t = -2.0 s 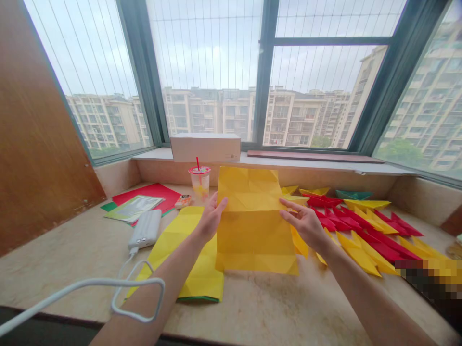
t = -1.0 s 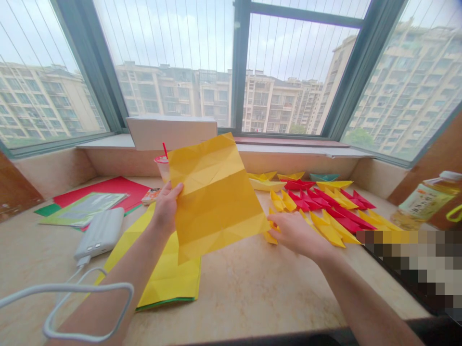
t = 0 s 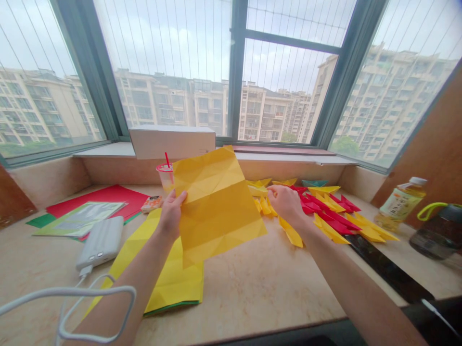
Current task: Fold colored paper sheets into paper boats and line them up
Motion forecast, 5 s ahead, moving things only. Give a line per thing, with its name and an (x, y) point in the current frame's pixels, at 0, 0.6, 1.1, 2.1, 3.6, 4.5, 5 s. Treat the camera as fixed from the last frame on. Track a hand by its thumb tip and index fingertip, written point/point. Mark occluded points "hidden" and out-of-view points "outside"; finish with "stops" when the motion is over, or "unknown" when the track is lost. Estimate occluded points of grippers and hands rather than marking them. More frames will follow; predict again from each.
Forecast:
creased golden-yellow paper sheet: (215, 204) (238, 229) (248, 225) (245, 220) (241, 231) (248, 214) (247, 218)
left hand: (191, 194)/(189, 183) (219, 206)/(217, 195) (226, 215)/(226, 203) (222, 211)/(223, 200) (220, 215)/(218, 204) (220, 209)/(227, 205) (226, 213)/(226, 204)
right hand: (270, 192)/(268, 193) (271, 204)/(260, 207) (274, 203)/(265, 202) (270, 207)/(267, 202) unknown

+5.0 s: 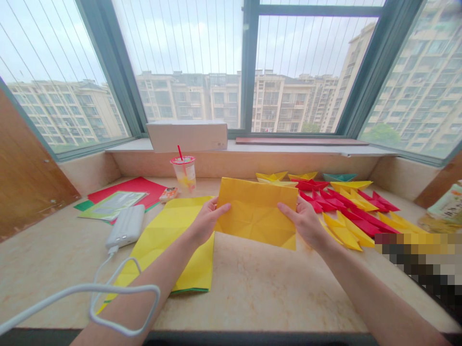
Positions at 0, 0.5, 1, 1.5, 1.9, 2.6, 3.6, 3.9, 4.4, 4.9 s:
creased golden-yellow paper sheet: (256, 211) (256, 215) (254, 225) (251, 237) (251, 238) (247, 216) (251, 242) (253, 238) (254, 228) (258, 216)
left hand: (233, 205)/(235, 196) (236, 210)/(238, 202) (241, 225)/(249, 205) (244, 229)/(252, 221) (248, 232)/(253, 218) (239, 213)/(242, 198) (249, 233)/(258, 222) (252, 253)/(261, 221) (245, 230)/(254, 208) (246, 219)/(253, 203)
right hand: (280, 204)/(277, 194) (277, 206)/(275, 194) (276, 218)/(264, 202) (263, 233)/(255, 216) (263, 230)/(255, 213) (272, 214)/(270, 197) (264, 224)/(261, 217) (265, 220)/(264, 206) (277, 203)/(274, 194) (274, 207)/(262, 204)

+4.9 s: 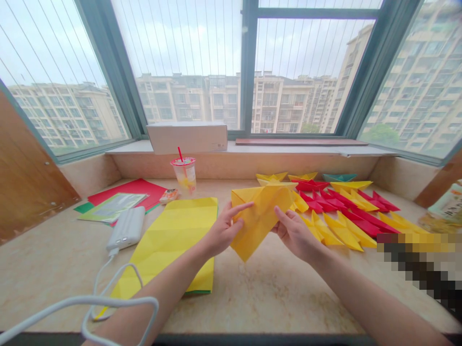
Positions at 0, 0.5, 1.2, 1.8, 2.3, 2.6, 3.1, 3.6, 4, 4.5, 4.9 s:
creased golden-yellow paper sheet: (258, 217) (261, 210) (248, 223) (238, 208) (242, 211) (256, 222) (262, 238) (262, 242) (263, 246) (261, 247) (260, 243)
left hand: (247, 220)/(254, 204) (257, 236)/(252, 203) (250, 225)/(256, 206) (228, 201)/(250, 206) (242, 205)/(251, 210) (253, 218)/(261, 224) (261, 231)/(269, 232) (261, 233)/(270, 237) (262, 238)/(270, 244) (263, 234)/(265, 249) (262, 232)/(265, 244)
right hand: (275, 208)/(263, 205) (275, 212)/(262, 212) (262, 229)/(256, 212) (245, 256)/(235, 230) (257, 240)/(247, 239) (272, 212)/(271, 197) (277, 206)/(271, 197) (277, 206)/(269, 206) (276, 209)/(265, 218) (270, 214)/(267, 222) (272, 210)/(264, 215)

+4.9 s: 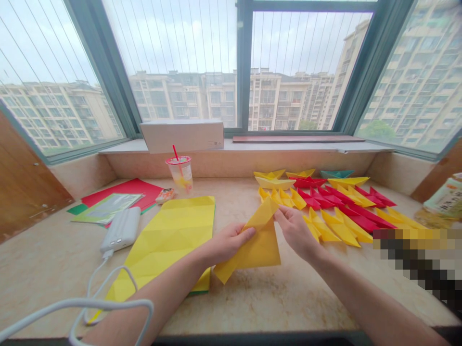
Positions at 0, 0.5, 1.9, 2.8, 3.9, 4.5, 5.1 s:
creased golden-yellow paper sheet: (257, 242) (257, 242) (262, 237) (276, 216) (272, 217) (259, 206) (249, 193)
left hand: (259, 231)/(262, 242) (258, 230)/(262, 240) (260, 231)/(265, 232) (254, 232)/(256, 214) (246, 230)/(253, 224) (231, 213)/(240, 204) (220, 196)/(221, 188)
right hand: (269, 208)/(261, 213) (280, 202)/(265, 213) (276, 202)/(268, 206) (293, 190)/(289, 191) (283, 198)/(282, 199) (284, 197)/(280, 199) (280, 196)/(277, 191)

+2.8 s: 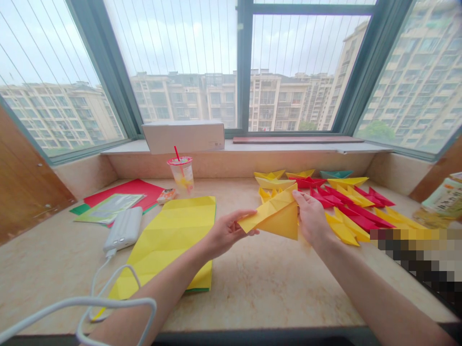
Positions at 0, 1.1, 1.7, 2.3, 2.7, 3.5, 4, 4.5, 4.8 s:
creased golden-yellow paper sheet: (276, 215) (272, 216) (259, 206) (249, 193) (252, 192) (254, 189) (255, 190) (241, 188) (243, 193)
left hand: (255, 231)/(256, 213) (247, 229)/(253, 223) (232, 212)/(241, 204) (222, 196)/(222, 188) (228, 199)/(228, 191) (227, 200)/(228, 192) (225, 200)/(227, 193) (219, 195)/(221, 191) (220, 196)/(223, 191)
right hand: (293, 190)/(289, 191) (283, 198)/(282, 199) (284, 197)/(280, 199) (280, 196)/(277, 191) (283, 196)/(285, 189) (286, 196)/(287, 191) (287, 197)/(283, 192) (273, 205)/(271, 190) (272, 204)/(266, 205)

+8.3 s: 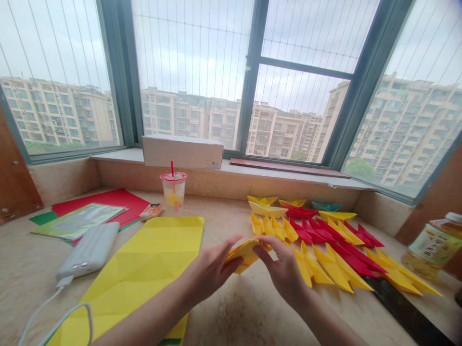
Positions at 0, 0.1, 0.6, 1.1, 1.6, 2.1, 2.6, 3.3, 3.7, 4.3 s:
creased golden-yellow paper sheet: (244, 254) (245, 255) (245, 259) (244, 259) (244, 259) (241, 258) (239, 264) (238, 253) (236, 254) (235, 257)
left hand: (239, 260)/(243, 243) (238, 262)/(244, 240) (240, 268)/(245, 252) (240, 271)/(248, 248) (239, 279)/(254, 253) (243, 268)/(250, 250) (243, 252)/(249, 255) (239, 260)/(246, 261) (240, 261)/(246, 259) (241, 256)/(241, 249)
right hand: (256, 248)/(253, 242) (257, 248)/(253, 243) (258, 248)/(253, 243) (260, 248)/(252, 245) (259, 251)/(250, 243) (257, 255)/(246, 243) (255, 257)/(246, 243) (255, 261)/(243, 244) stops

